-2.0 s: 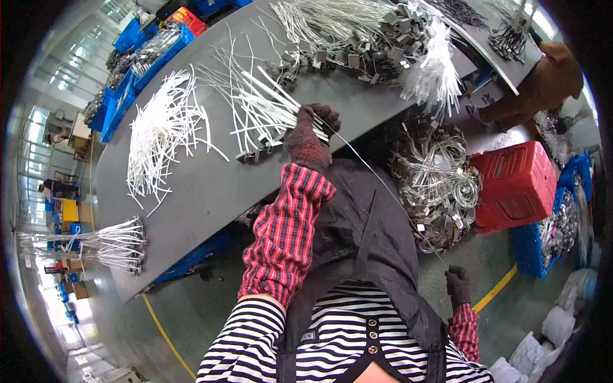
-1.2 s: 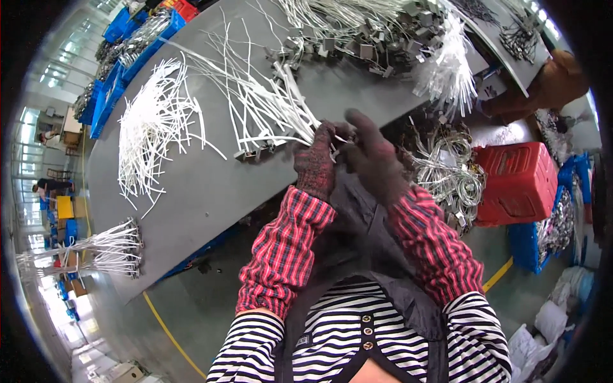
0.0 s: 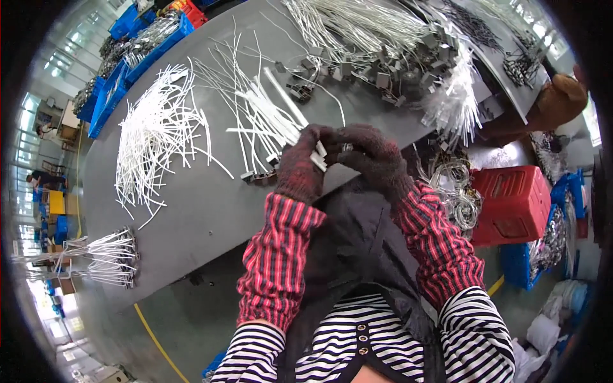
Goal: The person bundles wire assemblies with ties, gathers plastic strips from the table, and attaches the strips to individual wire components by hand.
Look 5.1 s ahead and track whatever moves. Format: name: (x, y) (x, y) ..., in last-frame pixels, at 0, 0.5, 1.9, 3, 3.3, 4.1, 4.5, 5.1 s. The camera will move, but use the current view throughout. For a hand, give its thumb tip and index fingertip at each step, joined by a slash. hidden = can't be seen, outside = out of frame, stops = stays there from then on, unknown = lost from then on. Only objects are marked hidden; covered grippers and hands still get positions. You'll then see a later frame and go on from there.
handful of white plastic sleeves: (285, 122) (316, 122) (296, 146) (289, 121) (304, 140) (291, 136) (226, 141) (271, 153)
thin wire with metal bracket: (337, 103) (357, 174) (319, 156) hidden hidden hidden hidden hidden
thin wire with metal bracket: hidden hidden hidden (327, 119) (368, 204) (378, 207) (365, 201) (280, 139)
left hand: (326, 141)/(328, 135) (346, 132)/(351, 141) (325, 157)/(345, 162) (310, 137)/(324, 148) (332, 149)/(343, 155) (315, 138)/(329, 139) (253, 127)/(268, 125) (311, 150)/(328, 149)
right hand: (342, 162)/(339, 138) (370, 197)/(369, 187) (389, 210)/(392, 184) (339, 179)/(338, 178) (418, 268)/(418, 259) (439, 260)/(438, 252) (450, 264)/(450, 259) (348, 187)/(351, 153)

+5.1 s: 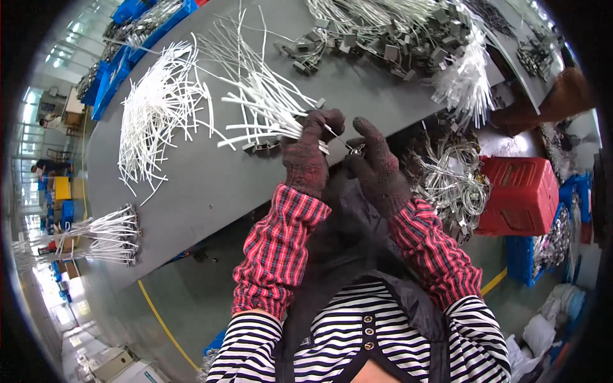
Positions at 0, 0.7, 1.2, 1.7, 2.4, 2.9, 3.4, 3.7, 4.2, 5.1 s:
handful of white plastic sleeves: (273, 123) (212, 126) (295, 106) (323, 107) (288, 101) (328, 129) (320, 132) (309, 128) (260, 125) (179, 176)
thin wire with metal bracket: hidden (317, 56) (335, 91) (398, 191) (392, 186) (372, 163) (374, 167) (368, 161) (346, 167) hidden
left hand: (316, 120)/(333, 119) (232, 116)/(247, 111) (326, 114)/(342, 121) (347, 111)/(362, 119) (327, 101)/(340, 103) (363, 147)/(368, 148) (364, 153)/(365, 144) (343, 134)/(353, 137) (290, 124)/(306, 120) (205, 155)/(209, 155)
right hand: (353, 160)/(358, 124) (315, 79)/(319, 68) (359, 172)/(353, 157) (446, 257)/(449, 249) (450, 258)/(451, 252) (406, 203)/(403, 195) (405, 210)/(403, 199) (406, 214)/(406, 207) (420, 232)/(419, 225) (299, 73)/(304, 63)

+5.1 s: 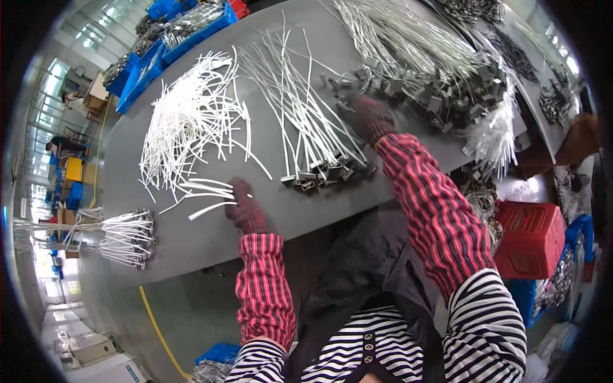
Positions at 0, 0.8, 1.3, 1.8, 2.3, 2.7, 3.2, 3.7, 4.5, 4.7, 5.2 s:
handful of white plastic sleeves: (209, 194) (366, 152) (353, 136) (319, 138) (353, 158) (275, 131) (339, 141) (356, 129) (323, 133) (359, 174) (350, 195)
thin wire with metal bracket: (350, 96) (392, 153) (426, 237) (417, 230) (350, 144) hidden hidden hidden hidden hidden hidden
thin wire with metal bracket: hidden (411, 119) (411, 119) (411, 119) (411, 119) (407, 115) (378, 128) (412, 224) (413, 236) (404, 200) (363, 179)
left hand: (238, 178)/(242, 178) (392, 164)/(397, 165) (379, 142)/(387, 144) (354, 136)/(364, 137) (388, 175)/(398, 181) (308, 147)/(312, 153) (367, 146)/(379, 153) (372, 141)/(384, 152) (359, 143)/(375, 145) (402, 189)/(410, 194) (399, 211)/(403, 211)
right hand: (342, 110)/(347, 100) (413, 248)/(410, 231) (456, 317)/(454, 317) (455, 317)/(453, 315) (405, 207)/(415, 176) (409, 144)/(419, 127) (388, 216)/(388, 203) (442, 302)/(440, 301) (449, 296)/(449, 290) (433, 265)/(443, 241) (404, 241)/(414, 209)

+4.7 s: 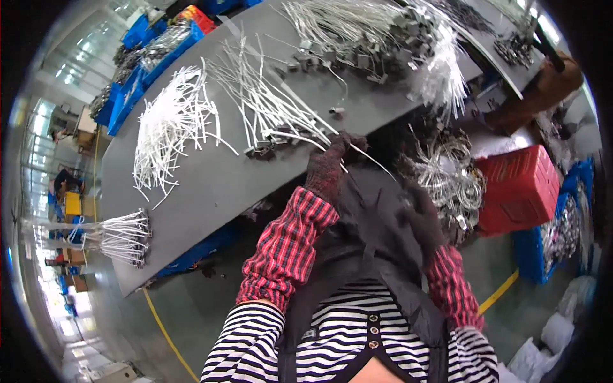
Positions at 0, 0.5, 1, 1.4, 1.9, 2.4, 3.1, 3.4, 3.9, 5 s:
handful of white plastic sleeves: (302, 129) (293, 144) (269, 152) (263, 153) (184, 174) (190, 172) hidden hidden hidden hidden
thin wire with metal bracket: (350, 146) (298, 127) (289, 147) (288, 144) (296, 101) (285, 101) (303, 102) (305, 104) (292, 95) hidden
left hand: (342, 134)/(353, 138) (339, 149)/(346, 151) (314, 148)/(334, 151) (306, 153)/(318, 157) (205, 183)/(210, 190) (179, 178)/(171, 177) (299, 109)/(305, 102) (298, 112)/(303, 107) (210, 101)/(215, 97) (293, 138)/(288, 137)
right hand: (405, 212)/(410, 186) (356, 181)/(358, 149) (359, 176)/(356, 160) (354, 186)/(351, 167) (340, 135)/(341, 119) (323, 125)/(318, 102) (318, 117)/(320, 112) (312, 127)/(319, 106) (325, 112)/(324, 101) (271, 122)/(279, 130)

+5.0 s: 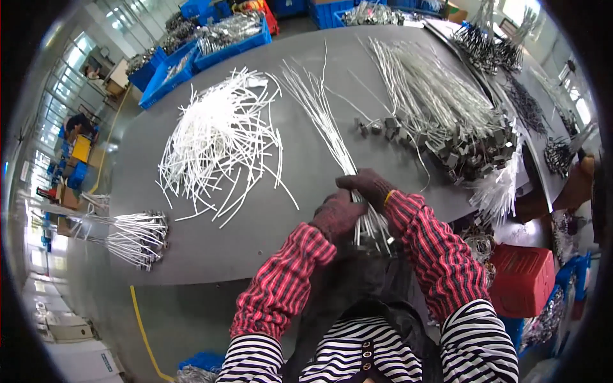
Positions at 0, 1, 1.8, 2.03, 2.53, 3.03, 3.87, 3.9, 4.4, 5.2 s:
bundle of white-sleeved wires with metal brackets: (347, 168) (361, 113) (334, 106) (344, 158) (363, 178) (356, 181) (349, 195) (348, 194) (323, 157) (305, 142)
left hand: (359, 209)/(351, 202) (454, 71)/(433, 38) (370, 4)/(373, 26) outside/(347, 11) (391, 12)/(385, 44) (388, 28)/(383, 43) (385, 34)/(386, 38) (385, 34)/(387, 38) (262, 16)/(264, 15) (231, 25)/(237, 3)
right hand: (342, 184)/(344, 192) (356, 156)/(352, 86) (314, 145)/(318, 84) (420, 153)/(418, 130) (372, 224)/(371, 207) (344, 241)/(352, 231) (324, 234)/(330, 217) (322, 234)/(329, 217) (364, 240)/(372, 225) (375, 231)/(378, 226)

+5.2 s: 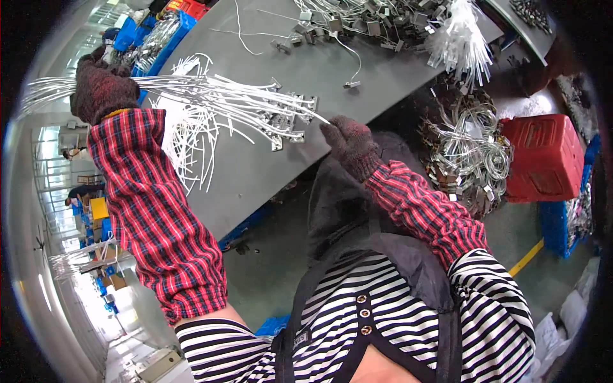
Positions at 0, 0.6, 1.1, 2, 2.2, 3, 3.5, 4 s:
bundle of white-sleeved wires with metal brackets: (196, 93) (209, 87) (229, 99) (213, 93) (211, 89) (194, 126) (289, 144) (286, 135)
left hand: (107, 65)/(103, 51) (117, 37)/(115, 23) (122, 22)/(140, 18) (123, 35)/(138, 21) (116, 45)/(140, 26) (96, 206)/(128, 211) (258, 224)/(261, 219) (307, 217)/(305, 222)
right hand: (321, 132)/(327, 127) (334, 131)/(336, 107) (344, 116)/(345, 101) (324, 136)/(322, 119) (322, 144)/(327, 127) (193, 144)/(189, 140) (281, 188)/(281, 183) (324, 164)/(313, 151)

